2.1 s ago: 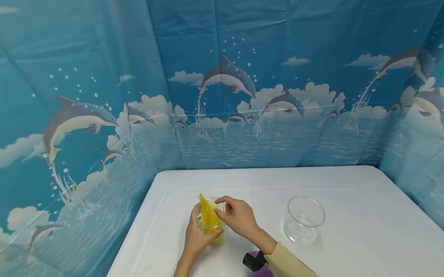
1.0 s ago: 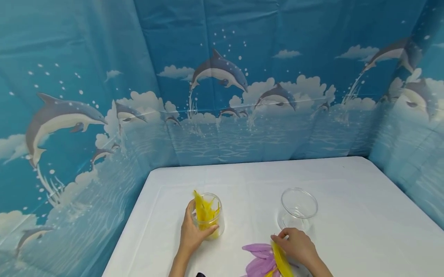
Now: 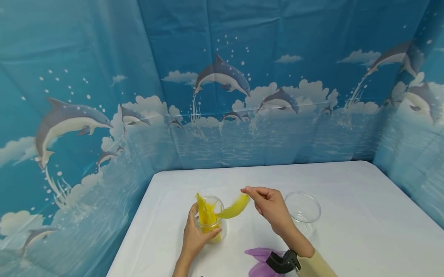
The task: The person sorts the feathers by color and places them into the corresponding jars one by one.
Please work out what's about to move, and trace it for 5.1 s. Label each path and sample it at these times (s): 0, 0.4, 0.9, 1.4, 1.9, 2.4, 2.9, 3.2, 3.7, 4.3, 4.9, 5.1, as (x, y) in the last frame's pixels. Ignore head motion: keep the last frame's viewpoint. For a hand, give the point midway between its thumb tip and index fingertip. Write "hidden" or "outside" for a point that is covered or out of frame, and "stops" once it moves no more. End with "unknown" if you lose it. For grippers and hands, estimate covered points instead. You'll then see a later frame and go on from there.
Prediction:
yellow feather: (235, 209) (216, 207) (214, 216) hidden hidden hidden hidden hidden hidden hidden hidden hidden
yellow feather: outside outside outside outside outside outside (253, 241) (229, 218) (209, 212) (211, 217) hidden hidden
right hand: (251, 190) (224, 193) (227, 198) (298, 238) outside outside (284, 236) (256, 213) (226, 208) (230, 203) (316, 193) (319, 203)

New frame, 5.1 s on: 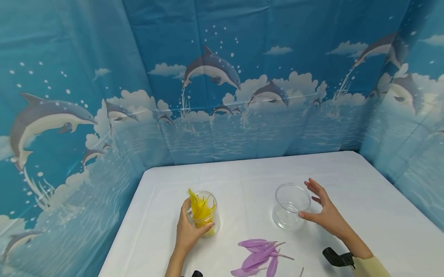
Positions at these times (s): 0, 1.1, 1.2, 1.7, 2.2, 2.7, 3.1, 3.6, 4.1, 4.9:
purple feather: (259, 257) (259, 257) (259, 257) (259, 257) (259, 257) (260, 259) (260, 260) (260, 261) (271, 221) (286, 202)
left hand: (208, 210) (208, 210) (208, 210) (204, 209) (240, 213) (290, 248) (290, 249) (290, 243) (285, 197) (289, 184)
right hand: (310, 194) (300, 204) stops

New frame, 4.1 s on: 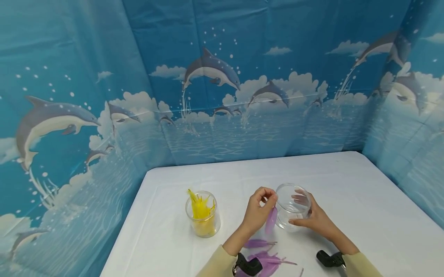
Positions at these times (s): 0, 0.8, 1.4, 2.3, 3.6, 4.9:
purple feather: (271, 222) (286, 202) (289, 220) stops
purple feather: (257, 243) (257, 243) (257, 243) (255, 248) (278, 190) (283, 211)
left hand: (284, 197) (289, 184) (280, 237) (281, 241) (282, 173) (280, 251)

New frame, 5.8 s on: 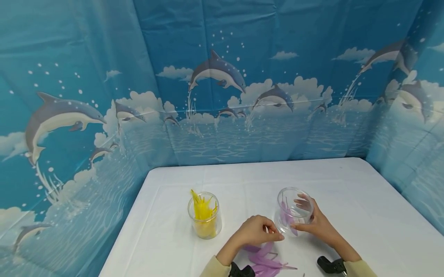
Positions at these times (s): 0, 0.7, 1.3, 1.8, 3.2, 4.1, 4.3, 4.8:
purple feather: (265, 251) (288, 198) (287, 217) (287, 217) hidden hidden hidden hidden
purple feather: (268, 264) (268, 264) (268, 264) (268, 264) (266, 265) (263, 265) (266, 260) (282, 211)
left hand: (287, 238) (291, 179) (283, 189) (285, 239) (294, 261) (290, 259) (289, 249) (282, 188)

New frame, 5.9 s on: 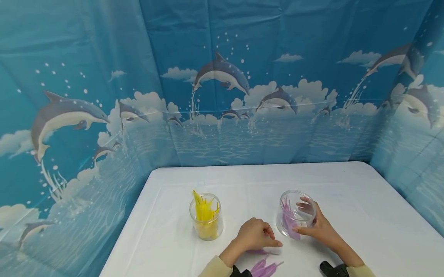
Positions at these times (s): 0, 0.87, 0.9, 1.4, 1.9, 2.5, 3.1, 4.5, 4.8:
purple feather: (258, 268) (257, 271) (258, 271) (267, 253) (283, 194) (290, 219) hidden hidden hidden
purple feather: (256, 251) (256, 251) (256, 251) (256, 251) (256, 251) (256, 251) (256, 255) (280, 195) (293, 198)
left hand: (283, 241) (278, 261) (278, 260) (283, 232) (280, 178) (283, 194) (283, 257) (280, 173) (294, 176)

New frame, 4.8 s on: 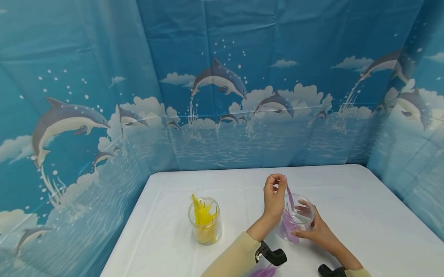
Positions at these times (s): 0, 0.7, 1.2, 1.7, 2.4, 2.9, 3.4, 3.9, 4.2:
purple feather: (291, 199) (289, 222) hidden hidden hidden hidden hidden hidden hidden
purple feather: (268, 272) (268, 272) (268, 272) (269, 276) (273, 256) (275, 242) (289, 199) (289, 222) hidden
left hand: (291, 178) (287, 226) (284, 271) (284, 272) (289, 273) (289, 223) (289, 183) (284, 209) (281, 258)

